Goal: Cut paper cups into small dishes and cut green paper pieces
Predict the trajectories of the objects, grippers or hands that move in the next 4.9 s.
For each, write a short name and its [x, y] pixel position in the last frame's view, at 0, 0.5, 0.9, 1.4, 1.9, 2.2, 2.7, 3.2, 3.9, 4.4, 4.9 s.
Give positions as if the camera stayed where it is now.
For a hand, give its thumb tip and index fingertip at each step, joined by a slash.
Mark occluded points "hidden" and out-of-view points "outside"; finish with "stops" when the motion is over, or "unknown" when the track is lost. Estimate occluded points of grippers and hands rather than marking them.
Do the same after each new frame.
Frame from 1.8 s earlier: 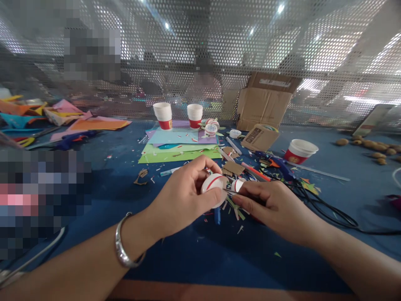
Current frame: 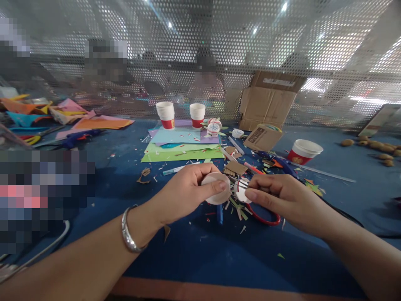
white paper cup bottom dish with red rim: [216, 188] [225, 199] [224, 210] [224, 193] [226, 188] [225, 185] [225, 188] [226, 194] [226, 203] [228, 205] [226, 200]
small black thread snips: [252, 187] [250, 190] [253, 192] [255, 177] [253, 187] [254, 189] [258, 194] [257, 200] [254, 194] [253, 194] [257, 178]
left hand: [231, 184]/[223, 190] [239, 196]/[231, 200] [242, 212]/[234, 207] [241, 195]/[231, 188] [240, 190]/[229, 186] [238, 190]/[224, 186] [238, 194]/[222, 191] [241, 205]/[223, 196] [244, 202]/[222, 195] [241, 205]/[223, 194] [240, 201]/[227, 192]
right hand: [242, 191]/[254, 206] [234, 198]/[241, 207] [239, 209]/[249, 217] [248, 182]/[247, 196] [241, 194]/[249, 202] [243, 196]/[244, 199] [245, 198]/[256, 209] [244, 204]/[263, 216] [242, 197]/[257, 211] [242, 196]/[252, 209] [246, 181]/[252, 193]

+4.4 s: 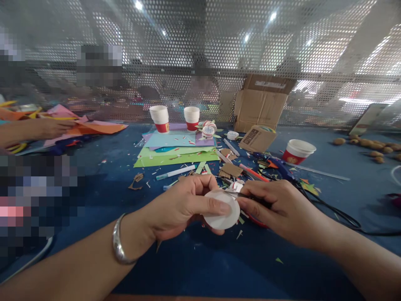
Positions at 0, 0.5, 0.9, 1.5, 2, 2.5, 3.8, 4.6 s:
white paper cup bottom dish with red rim: [221, 210] [219, 204] [222, 206] [213, 195] [206, 184] [194, 209] stops
white paper cup bottom dish with red rim: [237, 188] [237, 188] [237, 188] [237, 188] [237, 188] [237, 188] [183, 189] [163, 211]
small black thread snips: [248, 197] [251, 180] [244, 187] [240, 186] [246, 180] [247, 178] [239, 196] [229, 234]
left hand: [235, 210]/[216, 199] [234, 206]/[221, 196] [241, 206]/[222, 198] [221, 192]/[214, 189] [217, 186]/[213, 177] [207, 204]/[201, 200] [183, 184]/[187, 186] [168, 159]/[170, 159]
right hand: [236, 199]/[247, 213] [239, 184]/[247, 196] [233, 192]/[236, 200] [231, 192]/[237, 201] [236, 184]/[245, 193] [239, 183]/[246, 184] [223, 203]/[231, 206] [227, 244]/[229, 236]

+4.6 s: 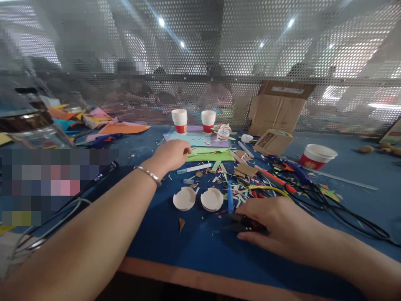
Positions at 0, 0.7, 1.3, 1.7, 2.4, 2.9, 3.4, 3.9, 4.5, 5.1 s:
left hand: [188, 154]/[190, 155] [206, 152]/[202, 147] [206, 151]/[199, 146] [206, 151]/[201, 145] [187, 143]/[191, 141] [184, 138]/[186, 136] [180, 132]/[184, 132] [178, 146]/[181, 146] [177, 139]/[178, 139] [182, 135]/[182, 134]

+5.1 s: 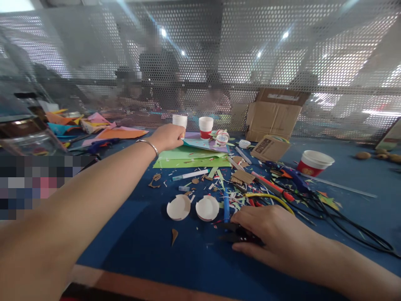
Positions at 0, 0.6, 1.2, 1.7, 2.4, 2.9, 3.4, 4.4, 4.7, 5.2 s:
small black thread snips: [240, 234] [240, 234] [241, 234] [241, 234] [241, 234] [242, 233] [247, 225] [246, 238] [246, 235] [251, 244]
bright green paper sheet: [192, 160] [192, 160] [204, 161] [210, 159] [208, 139] [212, 70] [196, 129] [204, 152] [204, 148] [202, 145]
left hand: [179, 141]/[179, 140] [209, 167]/[207, 162] [208, 163]/[202, 162] [200, 158]/[203, 159] [203, 127]/[197, 135] [175, 51]/[175, 65] [165, 126]/[162, 137] [178, 140]/[177, 139] [175, 140]/[174, 140] [175, 142]/[174, 141]
right hand: [239, 244]/[239, 236] [240, 245]/[239, 236] [240, 246]/[239, 236] [240, 246]/[237, 236] [240, 246]/[236, 236] [241, 244]/[245, 239] [243, 232]/[240, 222] [246, 245]/[240, 236] [241, 239]/[240, 234] [270, 185]/[271, 185]

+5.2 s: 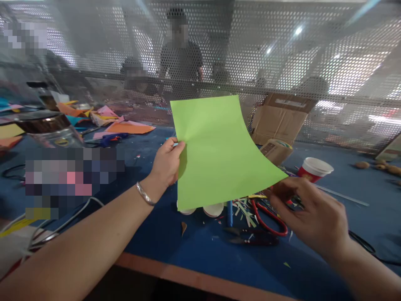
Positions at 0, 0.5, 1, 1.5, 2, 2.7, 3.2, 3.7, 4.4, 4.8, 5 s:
white paper cup bottom dish with red rim: [214, 209] [214, 209] [214, 209] [214, 209] [207, 195] [209, 187] hidden hidden hidden hidden hidden
small black thread snips: [253, 238] [249, 236] [241, 223] [220, 217] [220, 218] [219, 221] hidden hidden hidden hidden hidden
bright green paper sheet: [218, 153] [212, 150] [209, 144] [209, 140] [208, 140] [204, 140] [212, 161] [221, 211] [224, 220] [224, 208] [224, 208]
left hand: [187, 143]/[186, 142] [183, 141]/[181, 139] [180, 141]/[177, 137] [177, 138]/[174, 134] [177, 137]/[174, 133] [172, 136]/[168, 132] [179, 144]/[178, 136] [194, 178]/[191, 169] [173, 279]/[189, 268] [184, 254]/[175, 264] [183, 254]/[172, 264]
right hand: [272, 189]/[274, 189] [245, 241]/[246, 234] [236, 229]/[236, 224] [224, 228]/[225, 237] [191, 234]/[185, 211] [222, 228]/[213, 219] [264, 222]/[266, 213] [294, 271]/[282, 251] [288, 294]/[272, 278] [283, 278]/[288, 289] [280, 273]/[291, 289]

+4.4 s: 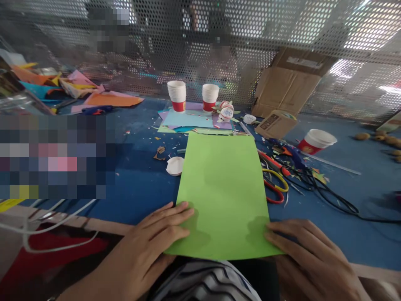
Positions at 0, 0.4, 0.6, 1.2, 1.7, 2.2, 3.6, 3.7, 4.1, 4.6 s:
bright green paper sheet: [222, 192] [223, 182] [222, 181] [222, 182] [222, 184] [226, 172] [225, 174] stops
left hand: [175, 244]/[190, 235] [184, 224]/[175, 233] [183, 224]/[173, 233] [178, 223]/[172, 234] [177, 222]/[170, 234] [193, 213]/[195, 203] [192, 211]/[177, 217] [191, 212]/[175, 217] [190, 215]/[216, 215] [206, 230]/[230, 228]
right hand: [279, 249]/[266, 238] [276, 237]/[280, 245] [273, 234]/[282, 245] [272, 233]/[279, 242] [272, 233]/[280, 245] [273, 221]/[277, 228] [270, 225]/[271, 231] [270, 226]/[272, 231] [269, 226]/[272, 231] [273, 237]/[254, 223]

